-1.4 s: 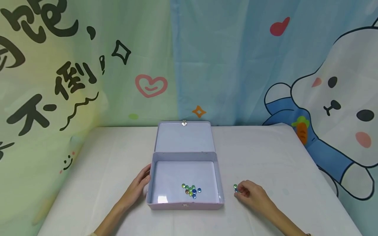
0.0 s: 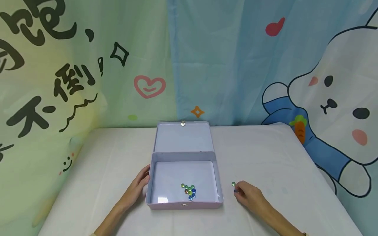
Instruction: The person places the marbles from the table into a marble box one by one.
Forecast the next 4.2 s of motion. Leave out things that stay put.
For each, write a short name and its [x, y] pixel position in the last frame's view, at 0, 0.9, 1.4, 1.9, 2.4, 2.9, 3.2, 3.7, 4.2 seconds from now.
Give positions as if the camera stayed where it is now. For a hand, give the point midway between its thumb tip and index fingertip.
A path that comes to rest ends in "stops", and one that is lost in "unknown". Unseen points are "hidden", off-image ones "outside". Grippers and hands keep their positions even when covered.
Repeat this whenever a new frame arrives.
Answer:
blue glass marble: [235, 191] [227, 174] [194, 163] [164, 165] [160, 170] [160, 171] [160, 171] [195, 199] [195, 199]
right hand: [239, 191] [231, 173] [199, 164] [171, 165] [166, 168] [166, 169] [166, 169] [178, 170] [232, 167]

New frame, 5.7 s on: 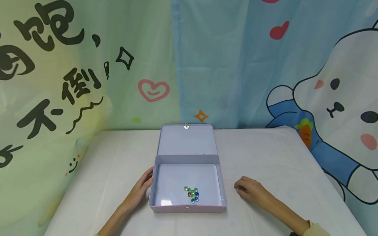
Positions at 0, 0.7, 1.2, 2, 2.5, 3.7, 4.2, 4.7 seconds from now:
green glass marble: [237, 188] [237, 189] [234, 173] [184, 167] [164, 172] [162, 173] [172, 187] [172, 187]
right hand: [239, 187] [239, 187] [237, 174] [190, 167] [172, 173] [170, 171] [173, 172] unknown

